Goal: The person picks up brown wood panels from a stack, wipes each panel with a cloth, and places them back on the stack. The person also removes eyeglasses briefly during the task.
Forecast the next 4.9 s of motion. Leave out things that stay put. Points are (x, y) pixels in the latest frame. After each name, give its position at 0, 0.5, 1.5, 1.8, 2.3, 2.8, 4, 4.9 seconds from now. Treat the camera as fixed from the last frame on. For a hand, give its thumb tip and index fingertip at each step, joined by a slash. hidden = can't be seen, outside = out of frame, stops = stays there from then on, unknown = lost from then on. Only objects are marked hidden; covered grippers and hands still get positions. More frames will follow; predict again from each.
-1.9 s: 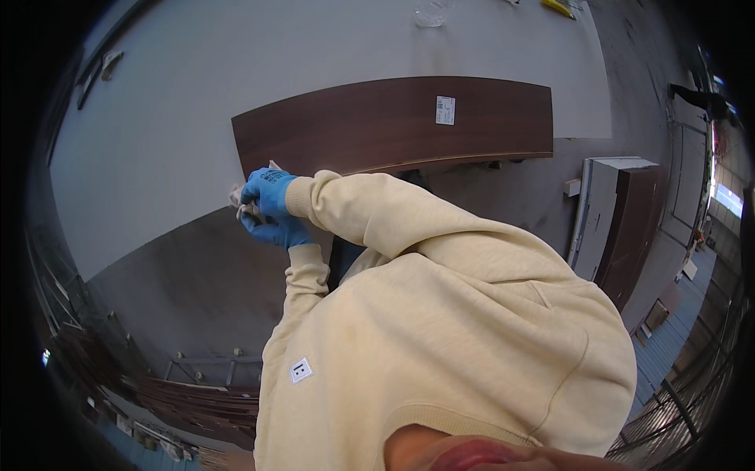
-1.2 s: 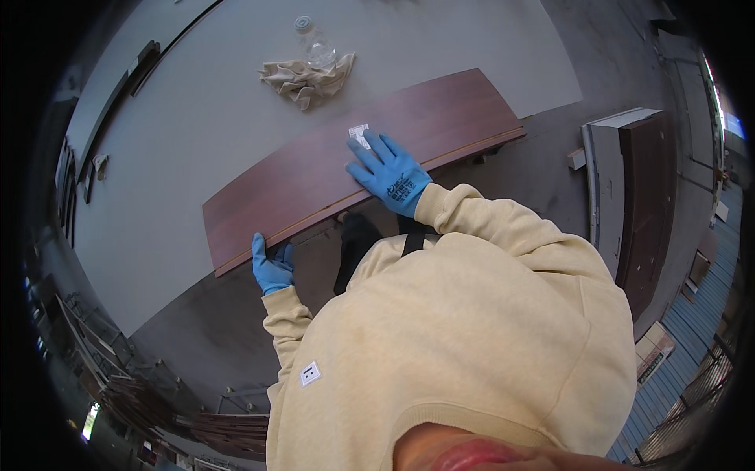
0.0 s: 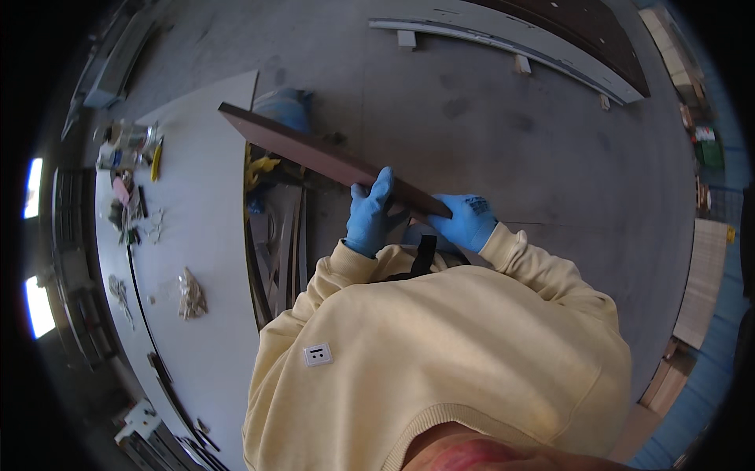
brown wood panel with white label: (342, 167) (505, 84) (604, 43) (610, 42) (619, 43) (612, 42) stops
left hand: (392, 179)/(383, 170) (472, 76)/(474, 74) (593, 28)/(589, 28) (598, 29)/(595, 31) (604, 30)/(601, 29) (595, 28)/(593, 27) stops
right hand: (429, 218)/(431, 203) (532, 112)/(533, 105) (629, 121)/(619, 126) (632, 111)/(624, 112) (635, 94)/(629, 93) (627, 83)/(621, 82) (623, 78)/(622, 84) (621, 78)/(620, 84)

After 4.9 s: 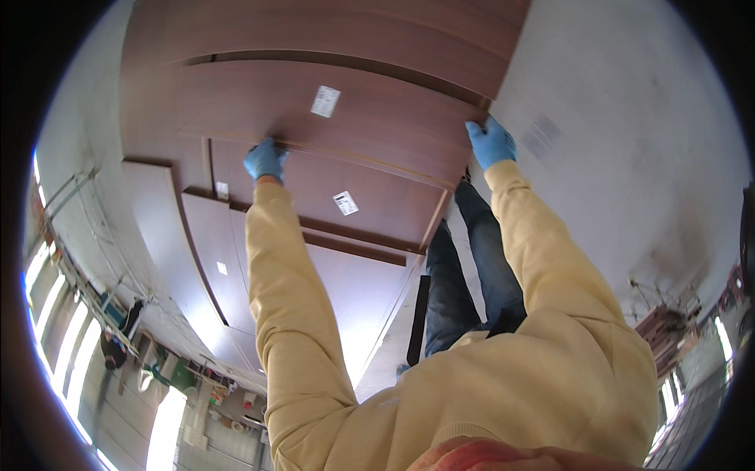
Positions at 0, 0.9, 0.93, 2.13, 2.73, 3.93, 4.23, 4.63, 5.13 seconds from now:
brown wood panel with white label: (321, 108) (322, 105) (320, 106) (325, 97) (333, 89) (317, 59) stops
left hand: (266, 143)/(270, 145) (268, 137)/(268, 138) (267, 137)/(268, 138) (268, 135)/(272, 136) (299, 215)/(302, 207) (414, 334)/(414, 323) (447, 344)/(447, 333) (494, 344)/(496, 341) (513, 368)/(515, 367)
right hand: (465, 122)/(478, 124) (471, 112)/(483, 120) (470, 111)/(483, 119) (456, 147)/(463, 159) (458, 139)/(462, 147) (433, 276)/(431, 259) (451, 286)/(446, 262) (470, 293)/(469, 276) (454, 345)/(456, 340)

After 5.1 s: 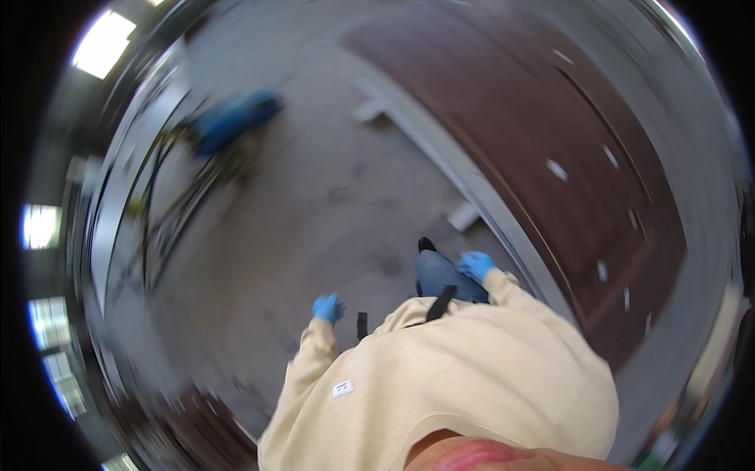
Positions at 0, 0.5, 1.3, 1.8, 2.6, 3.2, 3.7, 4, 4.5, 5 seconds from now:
brown wood panel with corner holes: hidden (197, 435) (197, 435) (197, 435) (194, 436) (187, 437) (179, 439) (184, 437) (189, 431) (187, 429)
left hand: (336, 293)/(336, 296) (298, 311)/(302, 311) (195, 321)/(199, 320) (215, 390)/(216, 389) (188, 429)/(194, 428) (183, 432)/(187, 431) (178, 434)/(181, 433) (183, 430)/(187, 430) (192, 424)/(197, 425) (186, 431)/(187, 427)
right hand: (462, 256)/(459, 257) (356, 186)/(363, 187) (219, 226)/(225, 225) (167, 323)/(171, 321) (171, 404)/(176, 402) (162, 405)/(166, 403) (156, 402)/(160, 400) (160, 398)/(164, 397) (164, 396)/(167, 390) (163, 414)/(167, 410)

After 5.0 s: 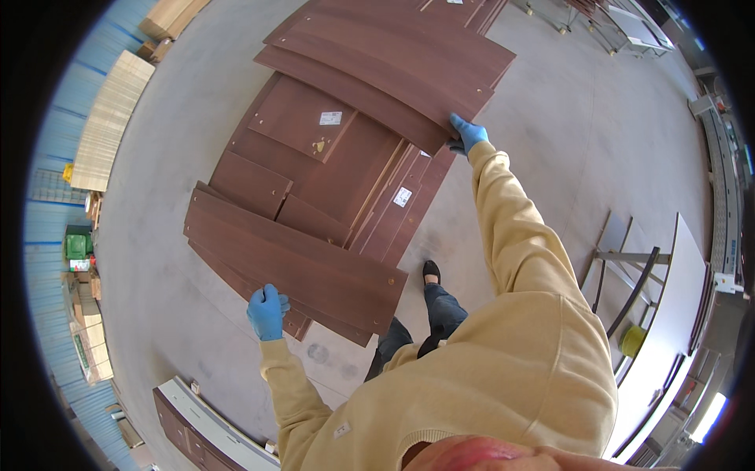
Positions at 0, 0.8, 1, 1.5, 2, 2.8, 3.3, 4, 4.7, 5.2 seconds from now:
beige wiping cloth: outside outside outside outside outside outside outside (569, 442) outside outside
brown wood panel with corner holes: (389, 61) (472, 173) (530, 257) (597, 412) (589, 448) (622, 446) (624, 434) (611, 454) outside outside
left hand: (272, 284)/(280, 293) (358, 127)/(373, 121) (435, 183)/(441, 174) (571, 369)/(578, 362) (582, 422)/(584, 421) (638, 421)/(639, 418) (638, 416)/(638, 413) (630, 424)/(630, 423) outside outside
right hand: (452, 113)/(454, 126) (526, 262)/(512, 241) (533, 343)/(531, 323) (541, 444)/(537, 437) outside outside outside (571, 436)/(577, 432) outside outside

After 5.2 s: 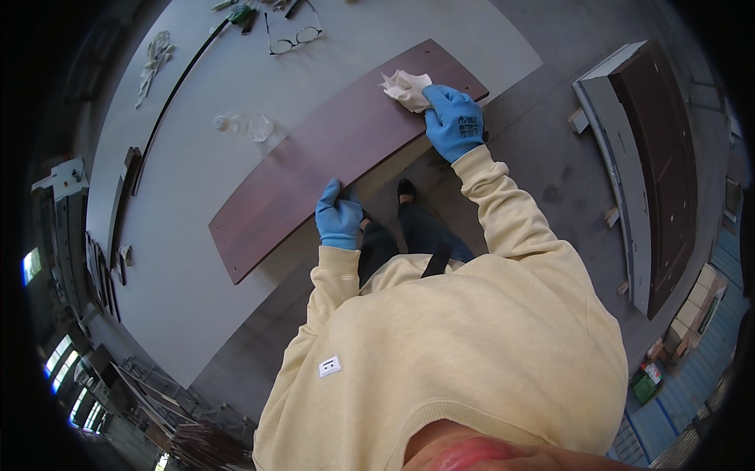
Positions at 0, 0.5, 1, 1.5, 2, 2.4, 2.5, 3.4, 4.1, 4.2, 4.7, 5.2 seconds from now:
beige wiping cloth: (408, 89) (414, 95) (299, 173) (312, 149) (451, 40) (467, 61) (438, 75) (347, 160) (313, 167) (357, 110) (388, 91) (303, 230)
brown wood panel with corner holes: (336, 150) (361, 156) stops
left hand: (332, 187)/(329, 184) (360, 201)/(376, 199) (267, 220)/(246, 213) (265, 219)/(245, 213) (264, 216)/(245, 210) (263, 217)/(244, 211) (262, 218)/(243, 212) (264, 221)/(245, 215) (267, 219)/(244, 213) (268, 217)/(246, 211) (368, 205)/(350, 181) (399, 187)/(393, 170)
right hand: (431, 106)/(430, 95) (429, 111)/(434, 108) (320, 180)/(309, 168) (334, 163)/(329, 154) (449, 56)/(452, 52) (461, 87)/(463, 80) (430, 110)/(432, 102) (375, 168)/(367, 159) (341, 181)/(326, 170) (378, 134)/(370, 120) (421, 106)/(402, 96) (329, 213)/(314, 228)

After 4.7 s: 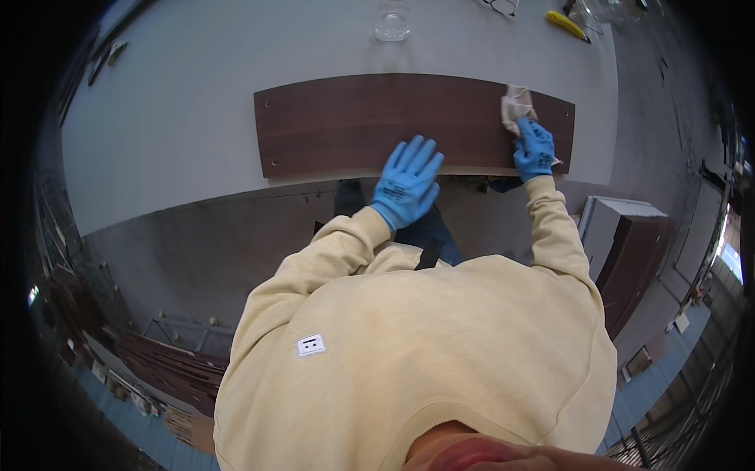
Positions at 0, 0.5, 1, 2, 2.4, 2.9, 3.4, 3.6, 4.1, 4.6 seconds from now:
beige wiping cloth: (518, 110) (346, 150) (382, 156) (222, 133) (378, 115) (276, 116) (289, 85) (220, 192) (415, 90) (531, 119)
left hand: (427, 180)/(434, 149) (452, 183)/(461, 166) (458, 180)/(470, 162) (458, 180)/(465, 165) (463, 178)/(467, 160) (457, 183)/(465, 164) (453, 191)/(460, 166) (451, 192)/(457, 163) (440, 182)/(451, 167) (434, 187)/(449, 167)
right hand: (522, 141)/(519, 121) (376, 154)/(350, 157) (400, 154)/(377, 154) (250, 118)/(233, 122) (408, 109)/(381, 112) (317, 110)/(294, 107) (311, 107)/(300, 93) (236, 182)/(231, 176) (448, 111)/(439, 99) (529, 150)/(531, 137)

